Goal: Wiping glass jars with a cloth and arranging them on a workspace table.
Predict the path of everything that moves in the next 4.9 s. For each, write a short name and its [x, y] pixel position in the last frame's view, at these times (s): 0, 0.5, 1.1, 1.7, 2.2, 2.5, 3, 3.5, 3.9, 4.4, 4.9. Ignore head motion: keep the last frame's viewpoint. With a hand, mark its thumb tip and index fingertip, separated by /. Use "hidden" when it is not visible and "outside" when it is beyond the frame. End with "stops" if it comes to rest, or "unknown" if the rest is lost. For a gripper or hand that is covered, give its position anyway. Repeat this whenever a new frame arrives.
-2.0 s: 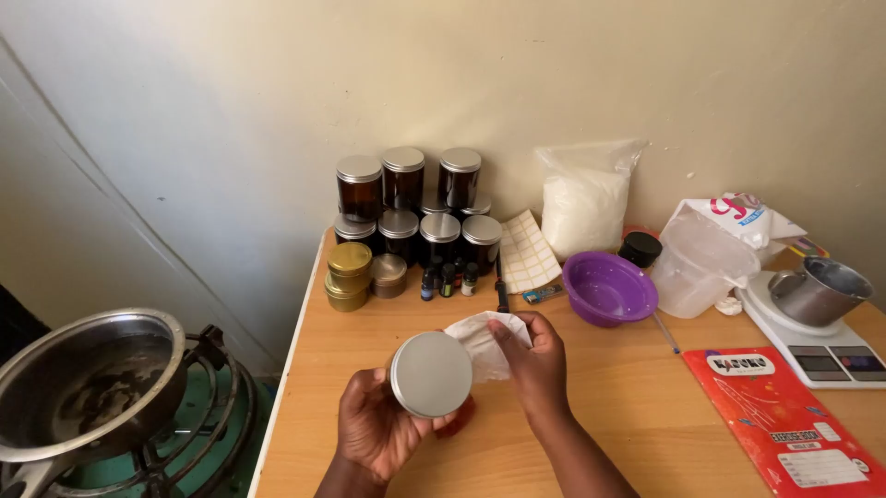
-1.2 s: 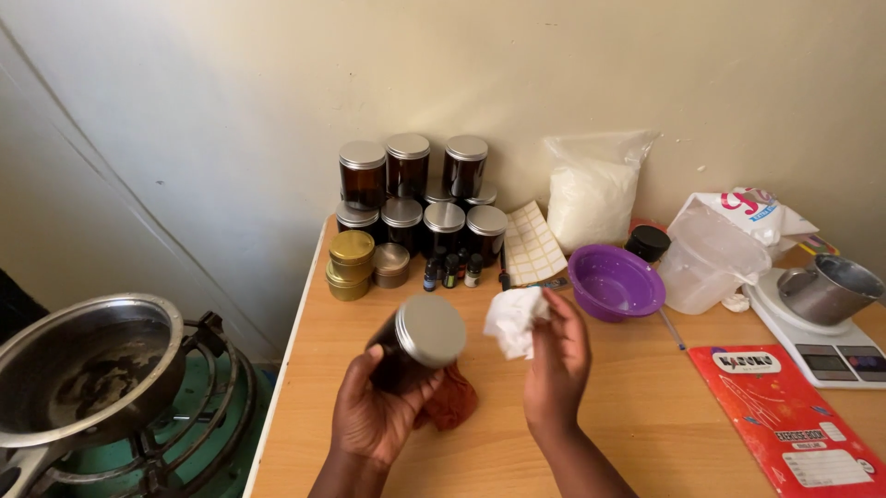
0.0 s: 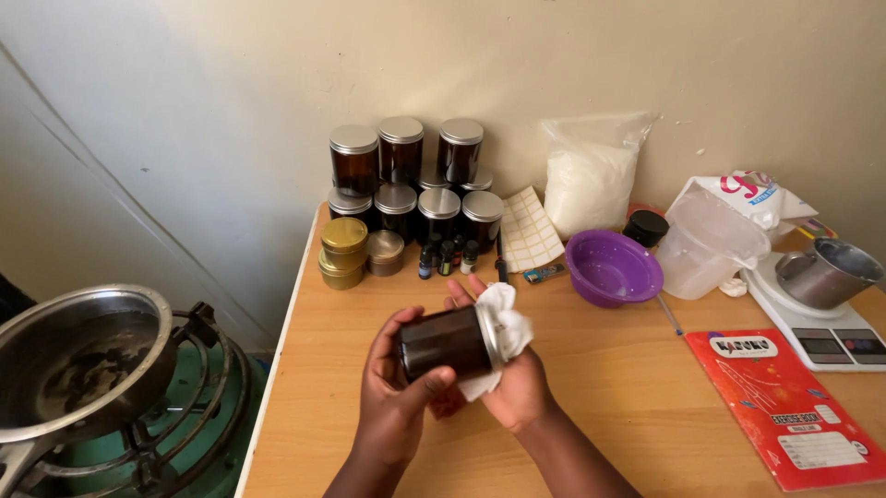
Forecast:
amber glass jar: [443, 344] [451, 358] [415, 332] [444, 356] [465, 330] [442, 343] [428, 366] [426, 376] [425, 373] [428, 382] [434, 386]
silver screw lid: [489, 335] [492, 349] [458, 317] [490, 356] [488, 293] [448, 310] [425, 318] [421, 325] [419, 329] [386, 346] [437, 374]
white wiping tissue: [505, 332] [489, 336] [462, 355] [508, 344] [528, 318] [498, 339] [490, 352] [477, 356] [467, 371] [470, 379] [467, 328]
left hand: [451, 372]/[413, 314] [468, 388]/[437, 312] [421, 354]/[379, 300] [437, 378]/[420, 312] [472, 384]/[433, 327] [439, 356]/[430, 326] [375, 339]/[397, 345] [381, 338]/[438, 314] [399, 343]/[436, 355] [401, 390]/[379, 330] [466, 396]/[408, 327]
right hand: [491, 317]/[471, 279] [500, 319]/[470, 286] [464, 359]/[485, 301] [498, 313]/[458, 294] [509, 331]/[491, 304] [470, 352]/[497, 287] [473, 345]/[446, 294] [471, 334]/[426, 314] [462, 354]/[449, 301] [455, 351]/[420, 343] [460, 336]/[421, 347]

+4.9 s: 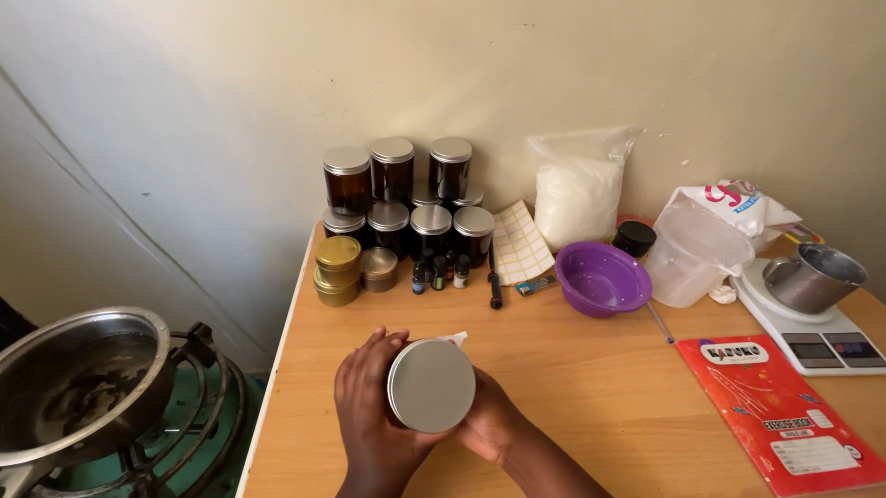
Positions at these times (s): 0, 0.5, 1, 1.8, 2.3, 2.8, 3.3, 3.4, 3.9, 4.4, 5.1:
amber glass jar: [428, 398] [423, 365] [431, 369] [397, 369] [390, 398] [413, 407] [393, 368] [400, 365] [425, 367] [415, 369] [446, 368]
silver screw lid: [431, 386] [407, 325] [474, 360] [487, 350] [507, 328] [507, 327] [508, 328] [508, 327] [507, 349] [455, 363] [487, 358]
white wiping tissue: [454, 339] [467, 342] [476, 322] stops
left hand: [459, 407]/[400, 340] [441, 390]/[400, 346] [451, 389]/[410, 330] [336, 345]/[358, 345] [357, 346]/[421, 349] [364, 348]/[429, 358] [374, 358]/[426, 349] [376, 354]/[431, 350] [363, 343]/[405, 363] [363, 341]/[410, 360] [453, 387]/[416, 332]
right hand: [453, 348]/[415, 360] [461, 334]/[475, 364] [490, 321]/[443, 336] [486, 383]/[486, 313] [531, 335]/[513, 294] [532, 331]/[511, 297] [532, 331]/[509, 299] [532, 332]/[510, 297] [530, 385]/[512, 309] [458, 394]/[443, 332] [512, 336]/[455, 340]

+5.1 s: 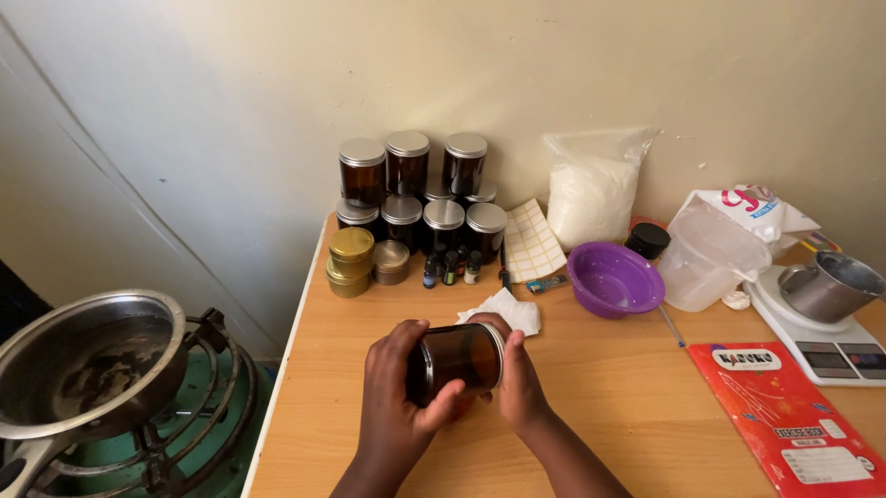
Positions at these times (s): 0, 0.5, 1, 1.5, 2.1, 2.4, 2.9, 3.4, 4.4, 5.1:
amber glass jar: [454, 362] [449, 356] [425, 346] [394, 330] [443, 356] [445, 350] [440, 342] [466, 369] [425, 354] [469, 390]
silver screw lid: [496, 354] [493, 351] [467, 337] [394, 284] [449, 316] [446, 310] [444, 300] [466, 316] [427, 318] [466, 340]
white wiping tissue: [507, 313] [507, 313] [496, 314] [491, 309] [474, 354] [469, 337] [462, 353] [507, 344] [435, 381] [497, 343]
left hand: [460, 382]/[425, 326] [435, 360]/[417, 323] [386, 336]/[405, 327] [352, 333]/[398, 313] [468, 378]/[435, 327] [447, 361]/[450, 352] [455, 361]/[449, 329] [423, 357]/[458, 333] [449, 375]/[405, 314] [483, 424]/[449, 331]
right hand: [521, 334]/[463, 335] [508, 360]/[479, 313] [492, 329]/[500, 309] [509, 327]/[516, 310] [481, 360]/[487, 307] [481, 346]/[490, 292] [460, 389]/[482, 305] [512, 327]/[432, 325] [444, 375]/[460, 319] [500, 320]/[447, 334]

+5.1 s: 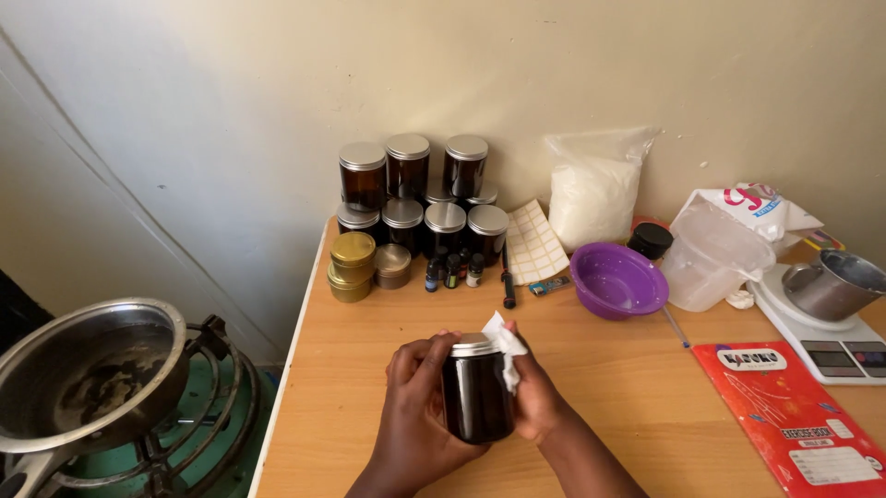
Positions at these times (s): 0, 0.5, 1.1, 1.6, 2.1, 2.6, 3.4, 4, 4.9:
amber glass jar: [476, 396] [471, 378] [436, 378] [449, 377] [484, 392] [475, 368] [437, 378] [489, 408] [473, 380]
silver screw lid: [472, 344] [465, 333] [455, 325] [452, 335] [473, 344] [464, 321] [439, 329] [478, 355] [458, 332]
white wiping tissue: [504, 347] [495, 351] [434, 362] [462, 354] [502, 341] [488, 424] [441, 356] [482, 334] [506, 357]
left hand: [491, 430]/[456, 336] [475, 424]/[440, 322] [459, 384]/[434, 330] [469, 389]/[446, 333] [498, 430]/[464, 340] [492, 413]/[429, 314] [463, 391]/[432, 329] [505, 451]/[464, 343] [491, 419]/[446, 328]
right hand: [506, 324]/[453, 338] [495, 335]/[466, 322] [435, 395]/[433, 331] [451, 387]/[478, 308] [531, 309]/[452, 321] [501, 316]/[450, 334] [437, 384]/[451, 315] [523, 318]/[438, 331] [495, 325]/[443, 327]

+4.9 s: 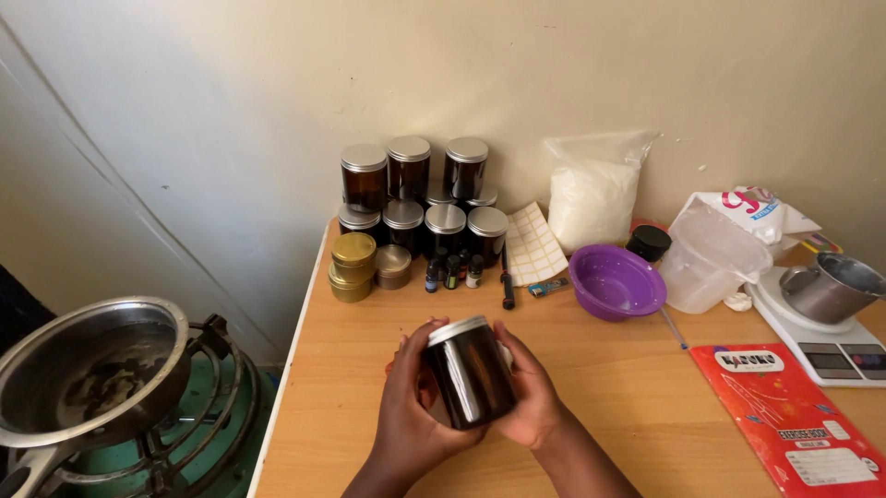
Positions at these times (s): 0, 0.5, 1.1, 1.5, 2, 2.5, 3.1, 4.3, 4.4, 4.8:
amber glass jar: [471, 376] [376, 338] [404, 343] [404, 344] [427, 364] [457, 382] [481, 389] [422, 363] [421, 363] [437, 365]
silver screw lid: [457, 329] [340, 313] [372, 313] [373, 312] [423, 321] [453, 333] [467, 339] [418, 318] [416, 318] [438, 324]
white wiping tissue: [504, 354] [486, 360] [465, 359] [498, 333] [458, 373] [477, 356] [474, 324] [450, 364] [448, 367] [450, 382]
left hand: [489, 414]/[445, 325] [428, 356]/[325, 315] [426, 374]/[355, 313] [429, 371]/[355, 312] [452, 390]/[413, 317] [468, 408]/[447, 333] [494, 436]/[449, 331] [453, 395]/[405, 317] [458, 384]/[399, 316] [445, 385]/[425, 321]
right hand: [494, 323]/[442, 325] [499, 337]/[506, 323] [425, 368]/[428, 387] [533, 314]/[506, 297] [485, 396]/[447, 334] [478, 343]/[467, 300] [482, 331]/[449, 331] [466, 390]/[441, 354] [470, 412]/[434, 370] [461, 444]/[432, 403]

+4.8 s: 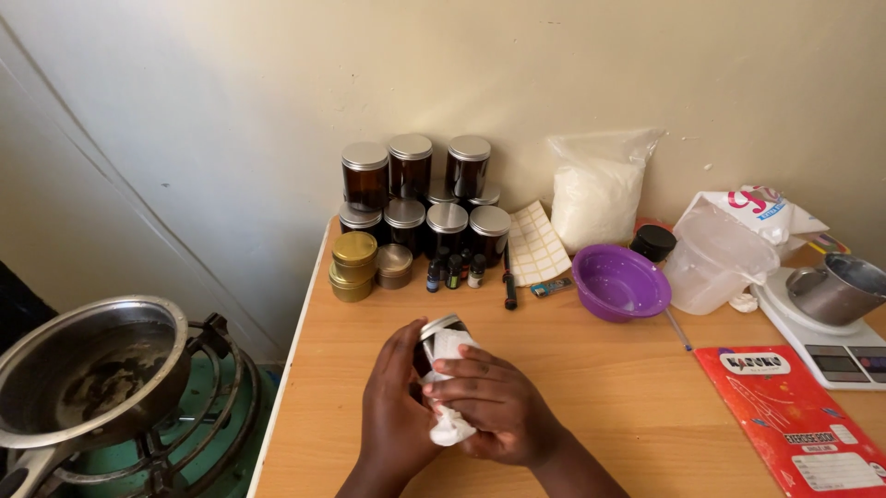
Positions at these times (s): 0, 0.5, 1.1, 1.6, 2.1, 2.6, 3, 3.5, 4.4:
amber glass jar: [438, 367] [465, 389] [461, 373] [455, 368] [446, 375] [414, 344] [442, 348] [422, 364] [455, 373]
silver screw lid: [439, 325] [450, 341] [445, 327] [439, 324] [428, 328] [391, 305] [420, 305] [418, 318] [441, 330]
white wiping tissue: [451, 385] [478, 357] [505, 319] [488, 329] [441, 341] [457, 352] [481, 381] [439, 333] hidden
left hand: [446, 387]/[426, 322] [481, 418]/[450, 331] [472, 405]/[434, 322] [472, 404]/[427, 320] [470, 401]/[426, 321] [440, 381]/[371, 311] [452, 396]/[395, 305] [443, 381]/[398, 322] [469, 410]/[430, 319]
right hand: [463, 449]/[433, 406] [502, 383]/[460, 362] [518, 315]/[508, 300] [494, 338]/[491, 319] [479, 361]/[446, 351] [486, 351]/[466, 360] [468, 357]/[464, 330] [421, 423]/[423, 346] [514, 327]/[451, 329]

